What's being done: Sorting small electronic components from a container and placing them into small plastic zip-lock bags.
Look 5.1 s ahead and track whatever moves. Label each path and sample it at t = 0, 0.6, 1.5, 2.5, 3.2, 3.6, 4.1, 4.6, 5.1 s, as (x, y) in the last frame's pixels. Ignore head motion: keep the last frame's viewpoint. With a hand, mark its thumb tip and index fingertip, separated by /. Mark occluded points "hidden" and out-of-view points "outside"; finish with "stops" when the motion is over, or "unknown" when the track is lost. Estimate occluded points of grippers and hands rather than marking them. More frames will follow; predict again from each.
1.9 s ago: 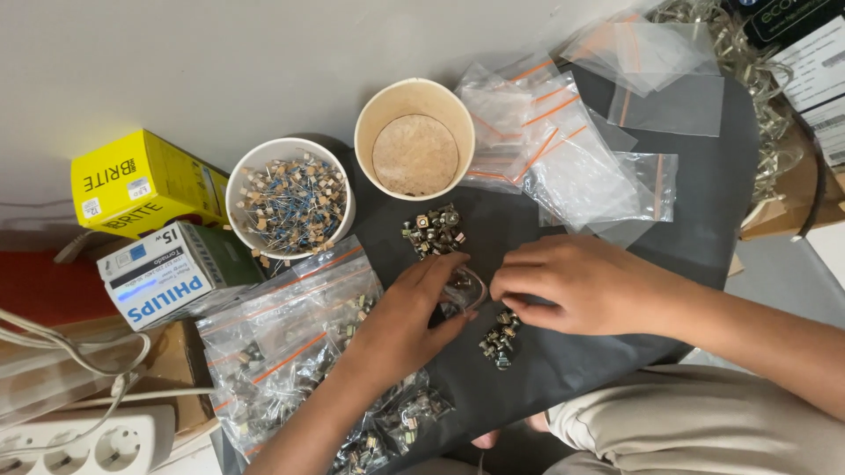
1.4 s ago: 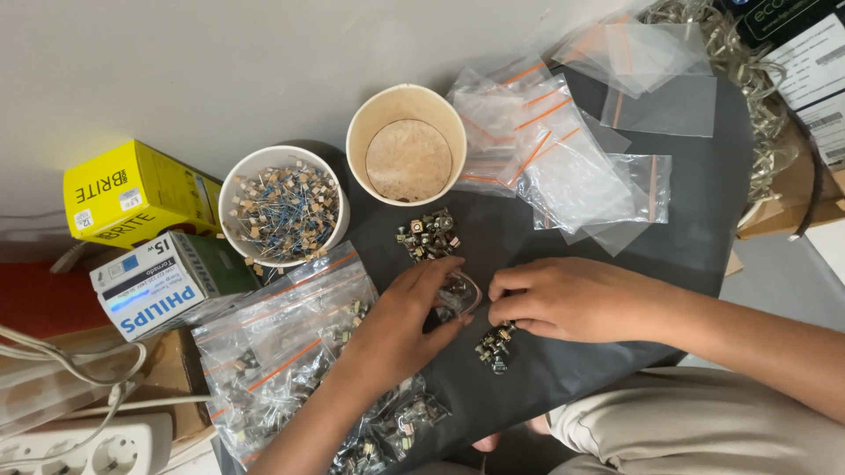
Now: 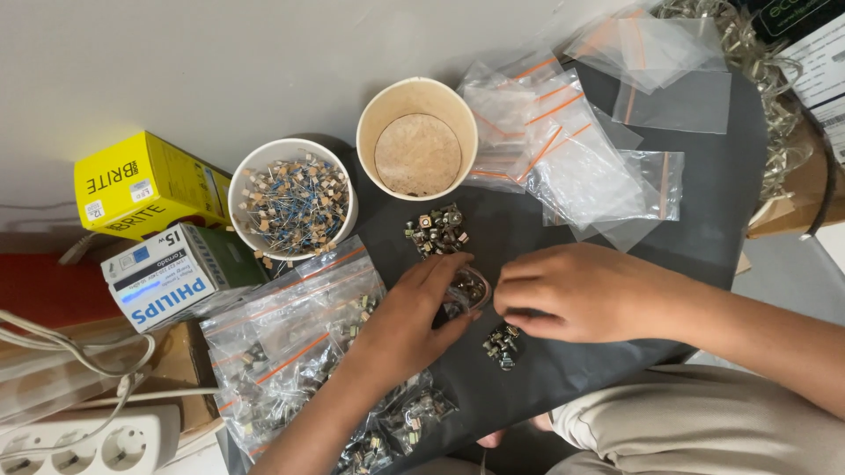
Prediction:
right hand: (508, 314)/(512, 315) (531, 318)/(524, 315) (502, 294)/(495, 290) (529, 341)/(515, 322) (491, 287)/(487, 279) (516, 328)/(507, 327) (513, 329)/(504, 324) (488, 294)/(482, 284) (517, 333)/(500, 345)

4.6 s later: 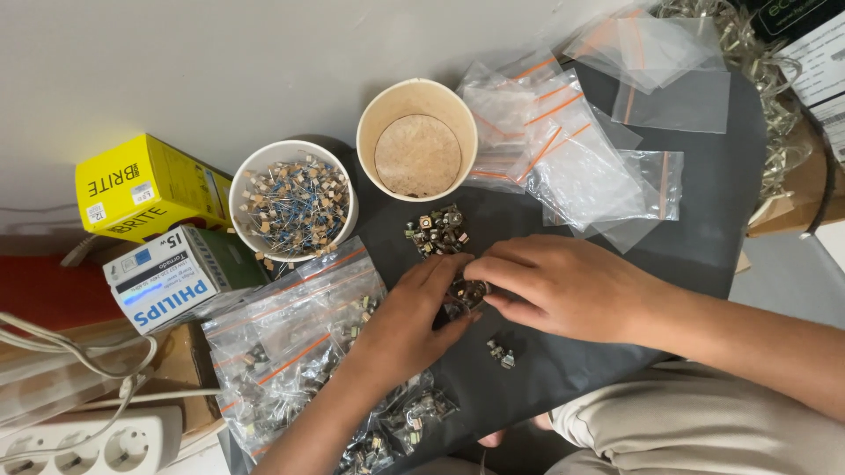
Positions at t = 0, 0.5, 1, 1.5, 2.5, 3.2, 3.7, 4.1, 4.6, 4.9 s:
small clear zip-lock bag with orange strip: (463, 297) (464, 293) (464, 294) (464, 296) (465, 293) (467, 295) (479, 287) (483, 310) (478, 290) (479, 278)
left hand: (471, 313)/(472, 254) (469, 315)/(470, 252) (467, 316)/(470, 253) (469, 313)/(472, 253) (468, 317)/(471, 252) (469, 314)/(475, 258) (480, 311)/(486, 245) (485, 335)/(476, 237) (492, 340)/(439, 210) (475, 292)/(467, 251)
right hand: (488, 293)/(482, 284) (517, 332)/(500, 344) (513, 324)/(509, 333) (493, 287)/(481, 276) (520, 353)/(511, 344) (497, 280)/(481, 267) (506, 309)/(471, 267) (491, 348)/(481, 314) (487, 323)/(463, 281) (471, 315)/(462, 274)

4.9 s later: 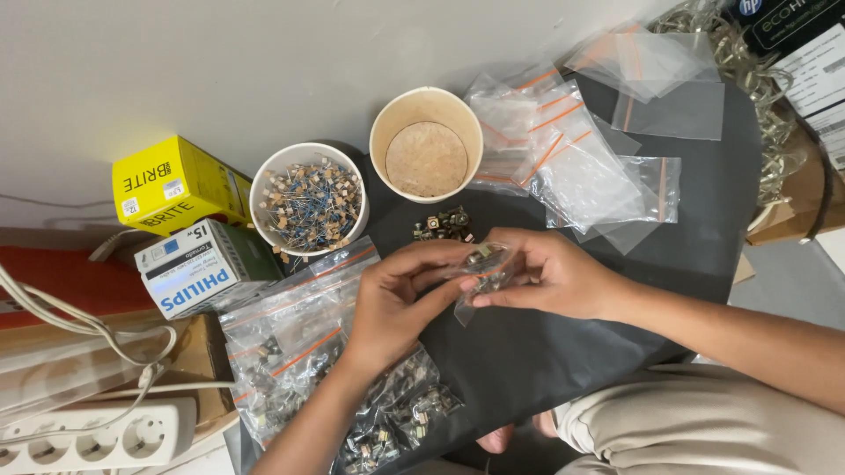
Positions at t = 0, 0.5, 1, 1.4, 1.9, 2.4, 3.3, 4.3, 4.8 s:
small clear zip-lock bag with orange strip: (483, 273) (475, 282) (471, 284) (474, 264) (467, 263) (460, 256) (475, 272) (481, 285) (488, 307)
left hand: (479, 286)/(471, 247) (457, 269)/(456, 251) (450, 262)/(451, 241) (480, 290)/(470, 263) (478, 277)/(467, 241) (459, 258)/(452, 238) (472, 279)/(470, 260) (477, 289)/(483, 290) (489, 311)/(494, 310)
right hand: (475, 309)/(467, 270) (476, 310)/(461, 278) (483, 313)/(465, 287) (490, 297)/(470, 270) (491, 290)/(470, 258) (495, 283)/(472, 263) (492, 271)/(476, 267) (496, 287)/(497, 287) (499, 306)/(498, 303)

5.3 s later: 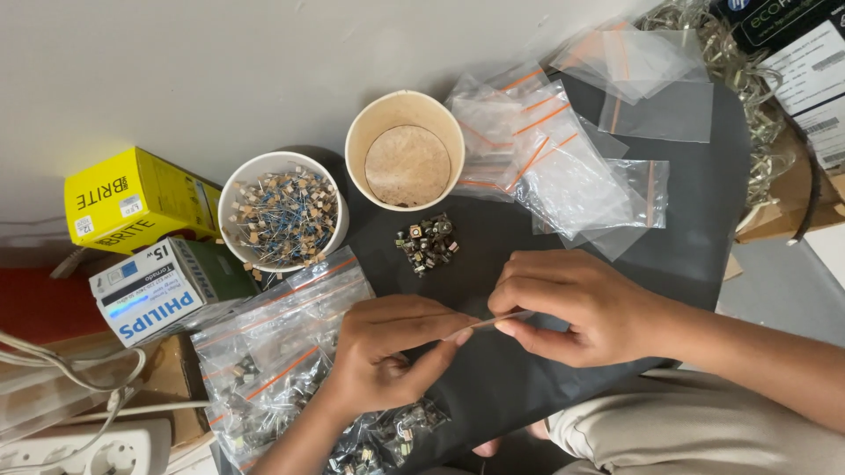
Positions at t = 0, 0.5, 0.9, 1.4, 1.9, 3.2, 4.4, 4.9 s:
small clear zip-lock bag with orange strip: (486, 323) (485, 318) (453, 315) (383, 310) (290, 357) (277, 351) (296, 328) (296, 328)
small metal electronic component: hidden hidden hidden hidden hidden hidden (472, 260) (454, 332)
left hand: (464, 332)/(476, 325) (448, 328)/(467, 321) (420, 319)/(439, 312) (335, 301)/(348, 284) (236, 326)/(237, 318) (293, 379)/(271, 330) (439, 313)/(439, 245) (437, 317)/(436, 247)
right hand: (498, 321)/(507, 321) (516, 311)/(520, 311) (497, 301)/(496, 297) (391, 343)/(375, 335) (319, 381)/(313, 353) (336, 423)/(285, 353) (483, 262)/(479, 252) (480, 267)/(476, 247)

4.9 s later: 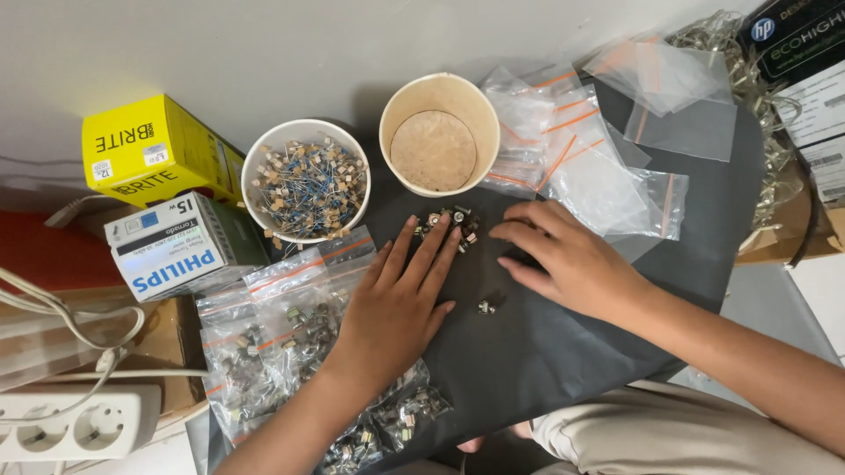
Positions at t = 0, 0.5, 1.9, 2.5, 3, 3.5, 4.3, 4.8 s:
left hand: (449, 305)/(458, 234) (446, 306)/(455, 234) (447, 308)/(453, 235) (447, 308)/(444, 224) (447, 309)/(442, 224) (446, 309)/(442, 223) (424, 281)/(417, 202) (425, 276)/(429, 212)
right hand: (501, 258)/(500, 237) (491, 304)/(489, 315) (466, 292)/(457, 288) (468, 261)/(464, 250) (464, 259)/(460, 250) (479, 323)/(474, 319) (486, 254)/(485, 242) (481, 274)/(478, 261)

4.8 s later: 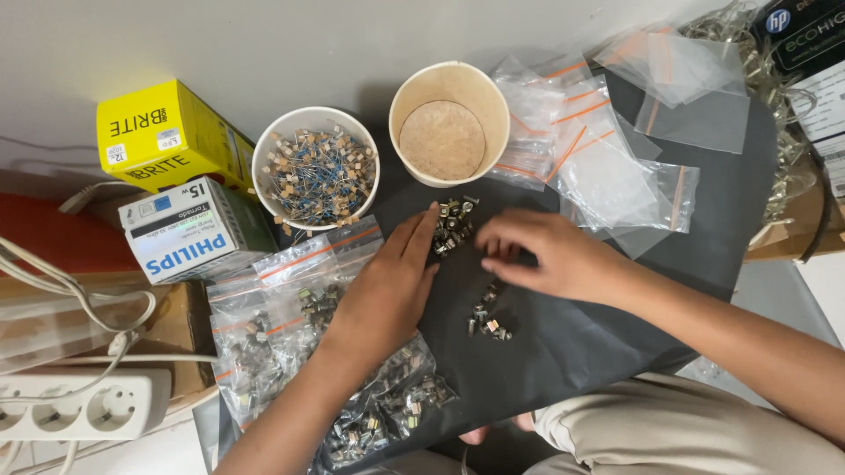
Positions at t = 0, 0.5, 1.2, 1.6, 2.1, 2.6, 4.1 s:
right hand: (487, 264)/(484, 251) (478, 230)/(470, 225) (504, 302)/(491, 297) (479, 246)/(467, 236) (489, 258)/(471, 244) (493, 309)/(459, 282) (490, 243)/(488, 242)

